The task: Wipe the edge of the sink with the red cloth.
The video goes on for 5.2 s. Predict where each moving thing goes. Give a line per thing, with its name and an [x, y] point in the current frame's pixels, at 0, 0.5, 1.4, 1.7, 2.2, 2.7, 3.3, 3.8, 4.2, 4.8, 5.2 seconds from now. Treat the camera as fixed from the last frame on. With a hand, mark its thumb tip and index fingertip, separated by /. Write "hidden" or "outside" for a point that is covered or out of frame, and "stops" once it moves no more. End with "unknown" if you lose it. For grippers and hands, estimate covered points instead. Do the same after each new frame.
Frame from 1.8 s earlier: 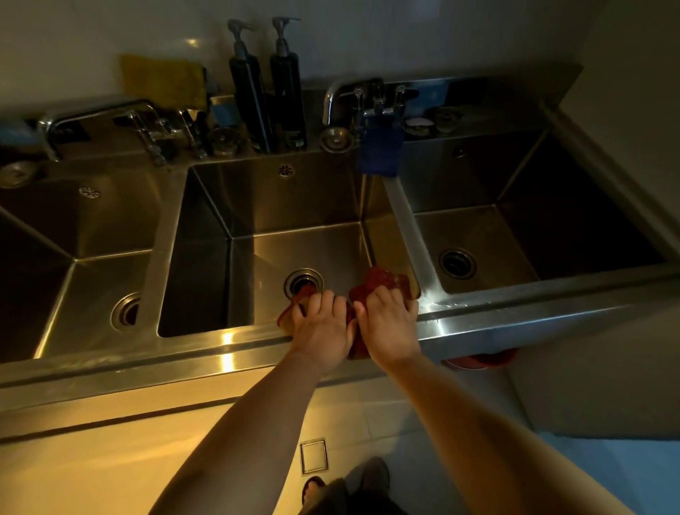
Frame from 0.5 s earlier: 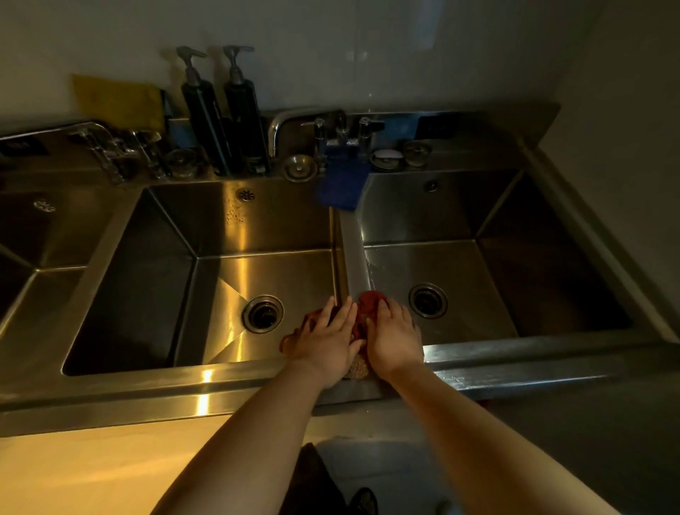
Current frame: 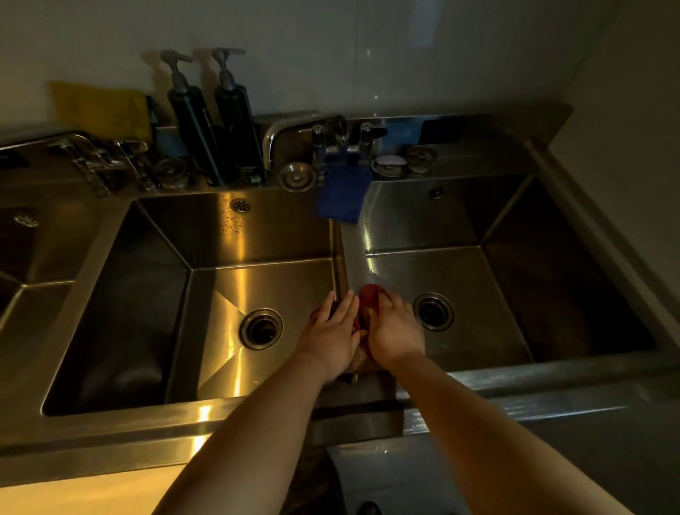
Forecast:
red cloth: [362, 321] [356, 278] [355, 251] [368, 291] [370, 314] [361, 279] [362, 294] [313, 351] [215, 370] outside outside
left hand: [361, 329]/[356, 294] [356, 287]/[352, 257] [352, 268]/[343, 243] [362, 308]/[354, 281] [368, 347]/[357, 305] [364, 292]/[364, 272] [365, 316]/[357, 276] [308, 370]/[303, 325] [205, 366]/[193, 326] outside outside
right hand: [371, 306]/[378, 292] [366, 269]/[371, 257] [358, 253]/[366, 242] [360, 292]/[375, 272] [371, 319]/[378, 294] [369, 277]/[371, 262] [372, 284]/[372, 273] [322, 311]/[315, 306] [212, 350]/[241, 315] outside outside

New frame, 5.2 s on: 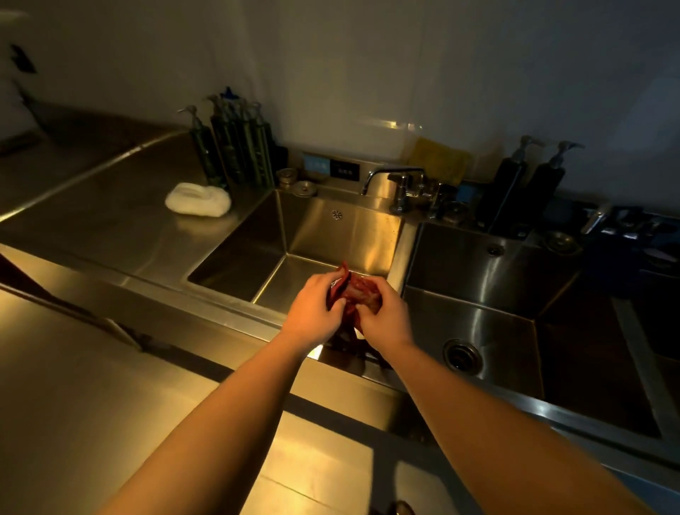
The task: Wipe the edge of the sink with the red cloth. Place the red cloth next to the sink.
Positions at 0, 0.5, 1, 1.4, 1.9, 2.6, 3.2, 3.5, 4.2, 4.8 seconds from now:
red cloth: [354, 298] [316, 273] [295, 261] [255, 246] [216, 253] [215, 266] [216, 271] [185, 265] stops
left hand: [346, 297]/[343, 268] [293, 252]/[295, 228] [260, 225]/[263, 207] [199, 206]/[201, 184] [147, 208]/[165, 195] [150, 232]/[169, 212] [158, 233]/[174, 217] [200, 219]/[214, 214] [344, 226]/[353, 220] [387, 232]/[397, 226]
right hand: [359, 303]/[359, 279] [308, 261]/[305, 239] [270, 236]/[273, 214] [208, 210]/[214, 190] [160, 214]/[166, 199] [151, 228]/[164, 223] [166, 222]/[179, 218] [212, 218]/[216, 214] [358, 232]/[368, 225] [397, 244]/[404, 233]

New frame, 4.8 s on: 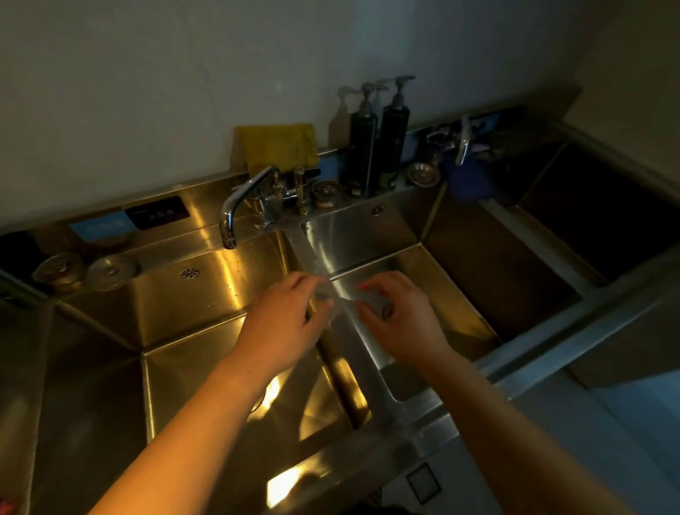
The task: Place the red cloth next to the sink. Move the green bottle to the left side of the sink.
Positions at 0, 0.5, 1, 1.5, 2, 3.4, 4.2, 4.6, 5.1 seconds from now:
green pump bottle: [361, 150] [361, 150] [361, 150] [361, 150] [361, 150] [379, 178] [302, 336] [225, 399] [105, 351]
green pump bottle: [392, 142] [392, 142] [392, 142] [392, 142] [392, 142] [415, 160] [356, 308] [282, 358] [164, 313]
left hand: [333, 298]/[330, 276] [402, 267]/[394, 248] [455, 221]/[440, 206] [412, 176]/[404, 167] [398, 138]/[384, 123] [405, 173]/[374, 152] [337, 339]/[285, 317] [251, 405]/[187, 380] [119, 351]/[49, 332]
right hand: [354, 305]/[356, 287] [413, 258]/[412, 254] [459, 216]/[454, 210] [426, 171]/[424, 162] [414, 136]/[421, 124] [414, 161]/[426, 131] [351, 323]/[358, 266] [264, 380]/[278, 312] [134, 330]/[152, 270]

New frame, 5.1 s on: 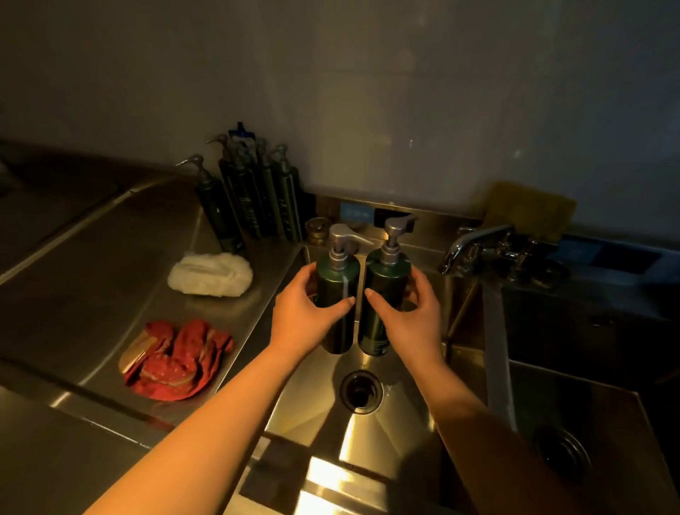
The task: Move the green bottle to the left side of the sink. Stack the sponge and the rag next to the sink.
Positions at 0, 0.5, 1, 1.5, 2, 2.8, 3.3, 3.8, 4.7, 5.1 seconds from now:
green pump bottle: [337, 295] [301, 258] [267, 219] [255, 222] [254, 214] [253, 216] [253, 216] [253, 216] hidden hidden
green pump bottle: [384, 294] [339, 260] [296, 216] [279, 216] [279, 215] [281, 221] [281, 221] [281, 221] [281, 221] hidden
left hand: [353, 301]/[330, 265] [306, 258]/[291, 229] [267, 215]/[256, 192] [257, 217]/[247, 195] [257, 216]/[244, 186] [272, 228]/[273, 215] [402, 250]/[407, 235] [549, 299]/[553, 278] [569, 282]/[572, 262] [583, 256]/[579, 239]
right hand: [369, 293]/[398, 261] [322, 256]/[349, 230] [274, 210]/[303, 194] [262, 209]/[288, 192] [260, 214]/[285, 196] [293, 230]/[308, 222] [418, 270]/[423, 261] [583, 320]/[578, 314] [601, 289]/[615, 282] [606, 258]/[622, 248]

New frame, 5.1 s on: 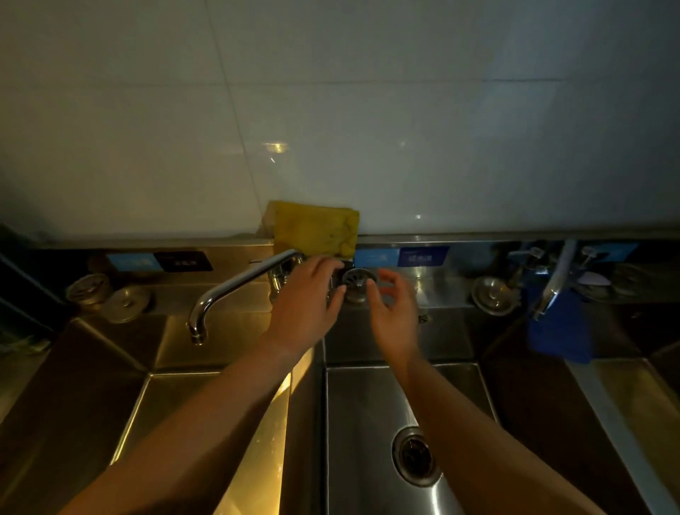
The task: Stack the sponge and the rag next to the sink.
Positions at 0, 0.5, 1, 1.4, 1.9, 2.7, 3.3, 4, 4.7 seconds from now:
yellow and green sponge: [314, 230] [314, 228] [318, 234] [321, 234] [378, 311] [505, 384] [504, 367] [504, 377] [470, 394]
blue rag pad: [559, 325] [559, 325] [559, 325] [559, 325] [559, 325] [559, 325] [559, 319] [563, 339] [533, 348]
left hand: [345, 286]/[341, 264] [339, 242]/[343, 217] [329, 255]/[341, 233] [334, 247]/[352, 224] [405, 316]/[424, 293] [545, 390]/[562, 367] [539, 367]/[548, 345] [541, 374]/[547, 352] [509, 392]/[513, 364]
right hand: [368, 281]/[376, 270] [372, 272]/[378, 260] [378, 275]/[383, 265] [390, 281]/[395, 268] [461, 344]/[471, 330] [609, 390]/[618, 374] [558, 357]/[560, 333] [550, 370]/[566, 345] [537, 393]/[559, 340]

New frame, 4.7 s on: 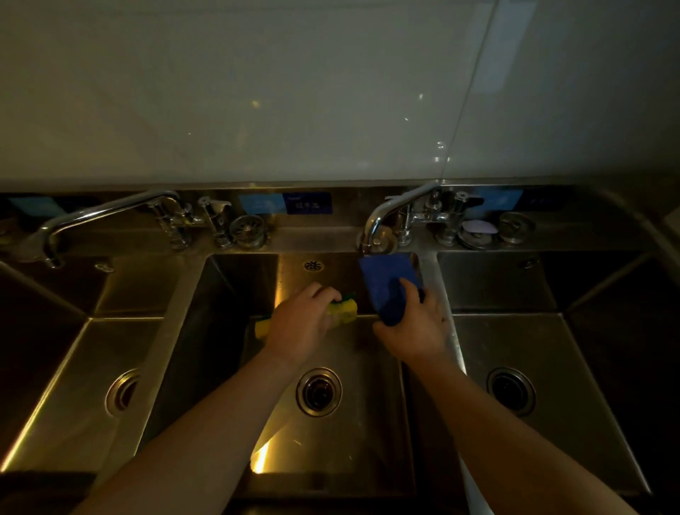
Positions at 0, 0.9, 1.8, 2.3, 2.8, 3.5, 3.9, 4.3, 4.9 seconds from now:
yellow and green sponge: [306, 320] outside outside outside outside outside outside outside outside
blue rag pad: [391, 286] [87, 357] [6, 316] outside outside outside outside outside outside
left hand: [331, 315]/[341, 292] outside outside outside outside outside outside outside outside
right hand: [375, 322]/[406, 276] [54, 417]/[89, 346] outside/[3, 303] outside outside outside outside outside outside

